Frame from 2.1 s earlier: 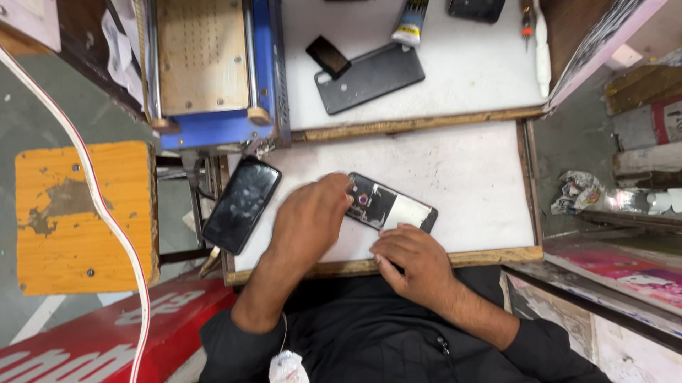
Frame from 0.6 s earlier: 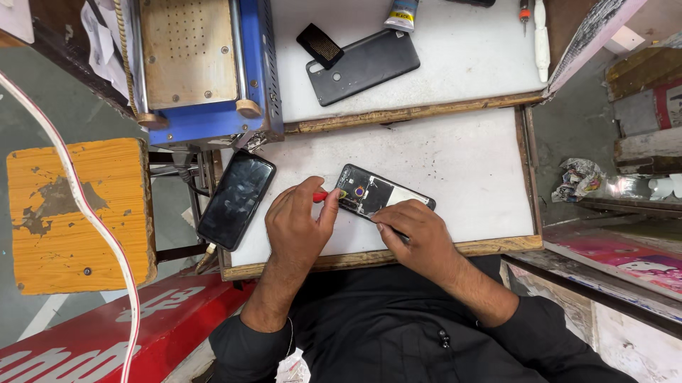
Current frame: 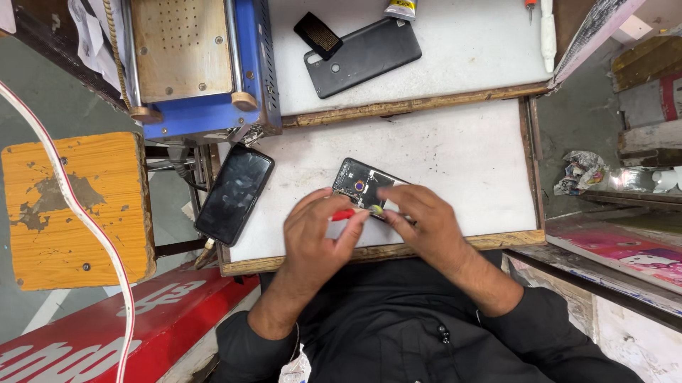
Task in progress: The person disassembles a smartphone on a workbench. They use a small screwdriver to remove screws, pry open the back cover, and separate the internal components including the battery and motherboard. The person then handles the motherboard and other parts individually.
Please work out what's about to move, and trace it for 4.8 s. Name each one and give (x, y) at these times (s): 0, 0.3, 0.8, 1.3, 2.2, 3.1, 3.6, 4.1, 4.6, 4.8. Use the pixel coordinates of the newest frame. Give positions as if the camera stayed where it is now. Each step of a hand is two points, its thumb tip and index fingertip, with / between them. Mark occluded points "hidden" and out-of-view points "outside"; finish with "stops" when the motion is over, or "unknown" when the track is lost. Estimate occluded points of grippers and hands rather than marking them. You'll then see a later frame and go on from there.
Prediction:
small red-handled screwdriver: (353, 213) (354, 211) (318, 210) hidden hidden (340, 200) (309, 202) (313, 206) (331, 247) (325, 251)
left hand: (366, 215)/(346, 202) (369, 209)/(346, 195) (325, 207)/(306, 198) (341, 217)/(350, 204) (344, 213)/(345, 207) (344, 204)/(330, 190) (316, 195)/(297, 190) (313, 197)/(297, 191) (334, 243)/(311, 235) (332, 249)/(305, 239)
right hand: (386, 214)/(382, 192) (401, 205)/(398, 198) (457, 173)/(450, 153) (400, 241)/(385, 229) (399, 237)/(386, 226) (399, 237)/(386, 226) (398, 236)/(385, 226) (387, 235)/(381, 222) (375, 242)/(376, 240) (373, 246)/(374, 244)

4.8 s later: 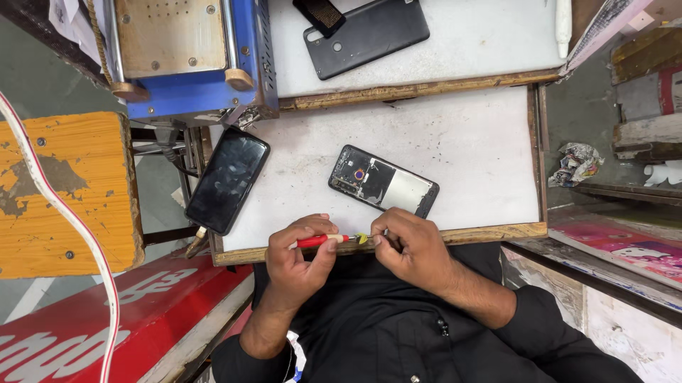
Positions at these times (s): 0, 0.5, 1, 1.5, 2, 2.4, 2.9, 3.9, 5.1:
small red-handled screwdriver: (328, 240) (297, 217) (301, 190) (309, 189) hidden hidden hidden hidden (299, 190)
left hand: (335, 239)/(308, 228) (296, 211)/(270, 202) (308, 186)/(285, 176) (316, 190)/(300, 171) (331, 193)/(340, 170) (339, 182)/(329, 166) (313, 191)/(332, 175) (325, 192)/(329, 177) (307, 182)/(286, 176)

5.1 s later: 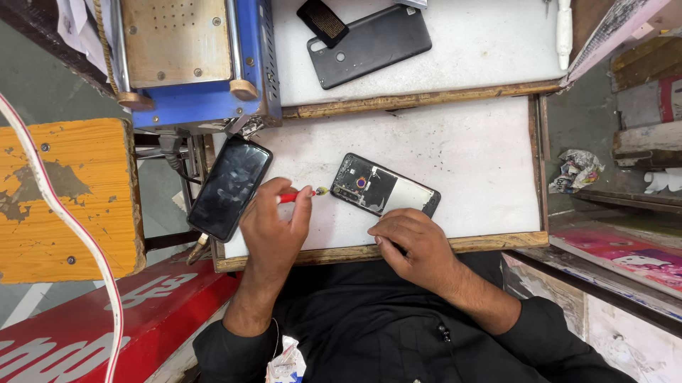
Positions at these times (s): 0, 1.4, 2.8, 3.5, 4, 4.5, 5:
small red-handled screwdriver: (299, 196) (322, 210) (323, 203) (320, 206) (293, 208) (293, 206) (310, 190)
left hand: (308, 188)/(287, 182) (330, 206)/(314, 195) (334, 200)/(316, 190) (330, 199)/(312, 193) (297, 201)/(276, 195) (297, 201)/(276, 195) (320, 186)/(299, 176)
right hand: (379, 236)/(373, 230) (456, 193)/(443, 179) (438, 368)/(443, 372) (399, 233)/(385, 222) (347, 209)/(342, 192) (351, 207)/(346, 194) (385, 228)/(374, 214)

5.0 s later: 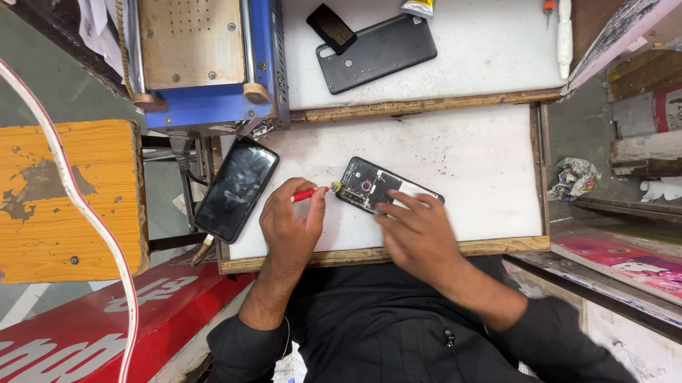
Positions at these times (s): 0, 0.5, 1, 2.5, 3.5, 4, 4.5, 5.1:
small red-handled screwdriver: (313, 193) (329, 185) (387, 212) (324, 183) (299, 179) stops
smartphone with exposed back: (389, 194) (389, 194) (392, 196) (388, 193) (414, 196) (427, 180) (439, 184) (453, 174)
left hand: (323, 189)/(303, 179) (342, 185)/(328, 168) (402, 212)/(377, 181) (337, 181)/(313, 164) (386, 193)/(370, 164) (401, 178)/(395, 153) (400, 178)/(394, 147) (406, 203)/(395, 160)
right hand: (387, 230)/(377, 217) (449, 219)/(443, 203) (428, 241)/(446, 190) (424, 238)/(435, 191) (462, 218)/(459, 202) (442, 201)/(447, 175) (434, 208)/(437, 159) (451, 197)/(449, 150)

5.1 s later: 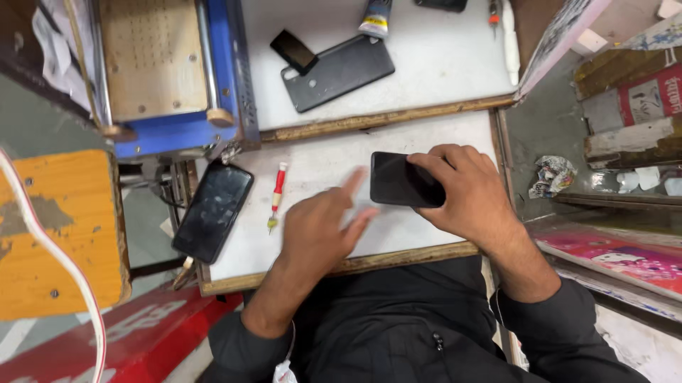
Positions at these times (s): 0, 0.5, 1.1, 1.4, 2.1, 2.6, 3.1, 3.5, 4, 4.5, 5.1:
smartphone with exposed back: (421, 181) (439, 178) (427, 189) (424, 195) (431, 201) (439, 197) (435, 187) (429, 179) (432, 168) (429, 161) (426, 169)
left hand: (376, 212)/(360, 172) (372, 205)/(351, 164) (412, 209)/(390, 162) (385, 176)/(377, 153) (396, 170)/(399, 161) (394, 169)/(398, 162) (385, 181)/(385, 170) (403, 206)/(395, 174) (397, 228)/(397, 208) (411, 227)/(408, 210) (397, 225)/(395, 220)
right hand: (421, 203)/(414, 159) (485, 156)/(414, 157) (438, 185)/(410, 170) (439, 192)/(405, 175) (447, 193)/(407, 177) (448, 186)/(411, 185) (455, 173)/(413, 174) (455, 165)/(412, 171) (457, 155)/(413, 149) (457, 147)/(400, 143) (444, 170)/(416, 141)

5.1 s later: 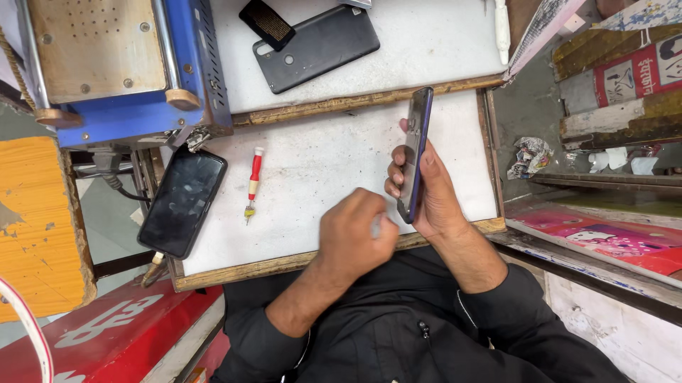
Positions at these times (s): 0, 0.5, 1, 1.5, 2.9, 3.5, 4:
smartphone with exposed back: (415, 155) (405, 164) (405, 171) (404, 180) (401, 180) (399, 179) (402, 184)
left hand: (384, 215)/(383, 209) (374, 200)/(378, 188) (197, 159)/(186, 155) (190, 133)/(181, 118) (377, 159)/(378, 147) (375, 162)/(374, 151) (377, 161)/(381, 153)
right hand: (434, 156)/(403, 125) (409, 157)/(403, 131) (406, 167)/(407, 131) (408, 167)/(401, 137) (401, 169)/(405, 137) (399, 171)/(406, 137) (404, 172)/(395, 143)

